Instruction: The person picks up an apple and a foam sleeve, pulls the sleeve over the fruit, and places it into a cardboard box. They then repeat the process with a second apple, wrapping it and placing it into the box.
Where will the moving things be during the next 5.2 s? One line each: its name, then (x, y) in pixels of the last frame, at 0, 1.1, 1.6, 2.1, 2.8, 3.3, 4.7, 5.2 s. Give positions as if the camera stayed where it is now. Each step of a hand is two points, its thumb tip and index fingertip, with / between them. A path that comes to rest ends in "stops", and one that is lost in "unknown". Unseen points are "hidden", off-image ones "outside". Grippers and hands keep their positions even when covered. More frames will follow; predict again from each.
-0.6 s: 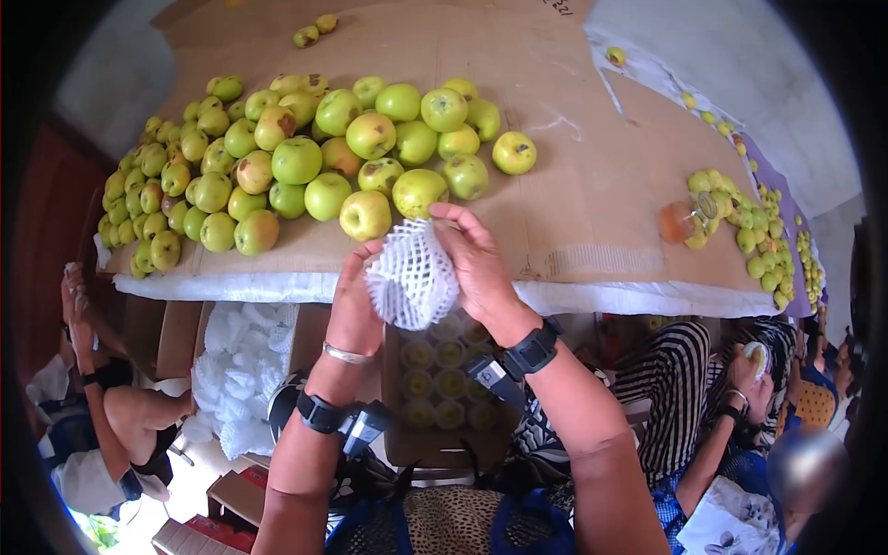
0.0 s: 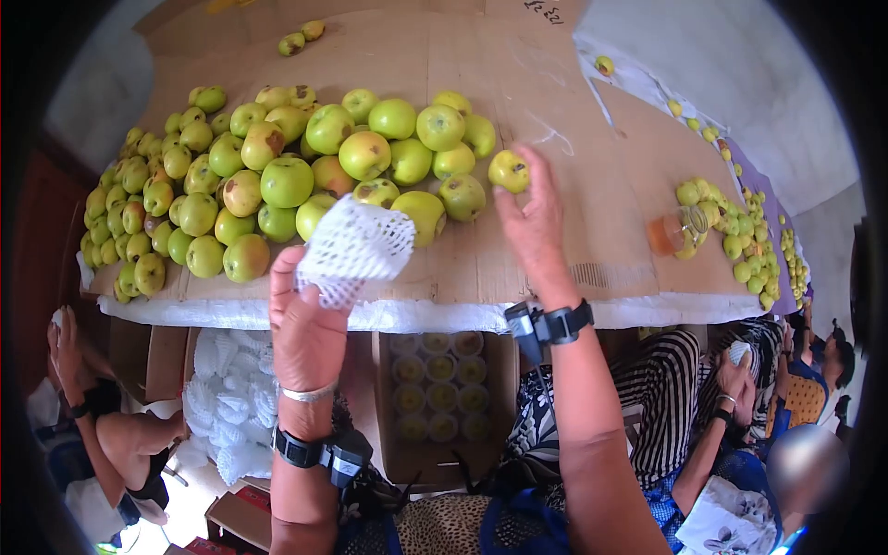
white foam net sleeve: (354, 250) (396, 262) (430, 264) (438, 263) (452, 253) (425, 246) stops
yellow-green apple with brown spots: (508, 171) (527, 233) (560, 212) (540, 225) (524, 256) (467, 292) (457, 261) (434, 272)
left hand: (309, 289)/(299, 249) (356, 278)/(344, 249) (396, 276)/(386, 241) (405, 279)/(393, 245) (413, 287)/(384, 236) (435, 295)/(399, 258) (460, 299)/(427, 266) (449, 291)/(397, 228)
right hand: (502, 189)/(519, 147) (521, 256)/(531, 211) (599, 204)/(548, 189) (566, 235)/(528, 201) (551, 263)/(509, 222) (466, 324)/(470, 253) (446, 287)/(477, 221) (473, 260)/(470, 244)

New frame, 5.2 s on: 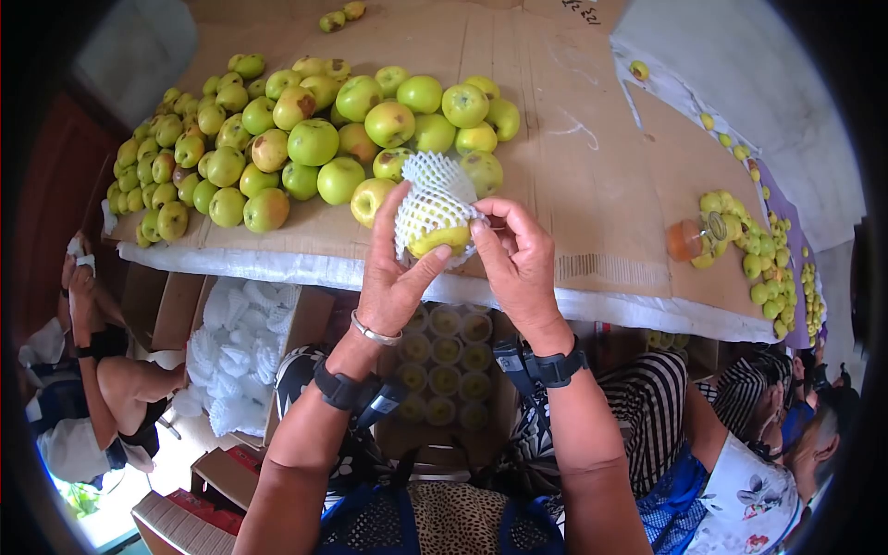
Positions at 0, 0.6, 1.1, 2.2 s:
white foam net sleeve: (436, 204) (409, 199) (446, 196) (435, 238)
yellow-green apple with brown spots: (437, 229) (406, 216) (447, 217) (417, 226)
left hand: (449, 250)/(408, 186) (422, 236)/(371, 182) (443, 257)/(406, 202) (376, 227)/(350, 172)
right hand: (478, 224)/(476, 209) (440, 257)/(462, 206) (441, 245)/(476, 194) (466, 240)/(431, 222)

